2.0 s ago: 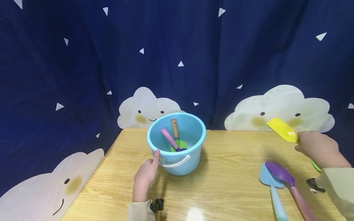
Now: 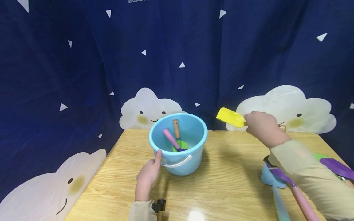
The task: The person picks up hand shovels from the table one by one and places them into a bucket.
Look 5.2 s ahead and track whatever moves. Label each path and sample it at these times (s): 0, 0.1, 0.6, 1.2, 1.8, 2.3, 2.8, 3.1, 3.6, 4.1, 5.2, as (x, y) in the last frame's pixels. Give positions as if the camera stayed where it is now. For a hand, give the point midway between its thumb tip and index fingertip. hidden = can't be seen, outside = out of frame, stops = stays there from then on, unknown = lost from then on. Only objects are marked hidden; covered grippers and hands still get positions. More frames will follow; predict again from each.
yellow shovel with wooden handle: (242, 122) (240, 122) (228, 124) (210, 128) (197, 134) (189, 140) hidden hidden hidden (198, 136) (198, 136)
right hand: (250, 128) (248, 128) (236, 128) (222, 129) (207, 132) (196, 136) (190, 137) (191, 136) (200, 134) (219, 132) (255, 139)

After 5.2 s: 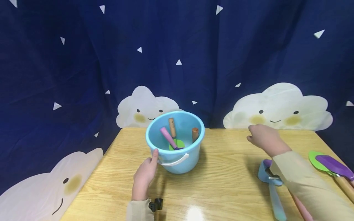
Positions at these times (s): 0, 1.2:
right hand: (252, 138) (282, 146)

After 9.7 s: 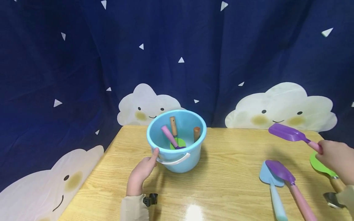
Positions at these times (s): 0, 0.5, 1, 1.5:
purple shovel with pink handle: (303, 138) (285, 126) (267, 121) (252, 117)
right hand: (321, 154) (301, 139) (284, 131) (269, 126)

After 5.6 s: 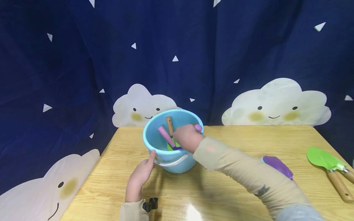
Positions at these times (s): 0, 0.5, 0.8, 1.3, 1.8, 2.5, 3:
purple shovel with pink handle: (195, 130) (190, 141) stops
right hand: (187, 140) (192, 133) (200, 127) (220, 129) (236, 133) (256, 135) (272, 139)

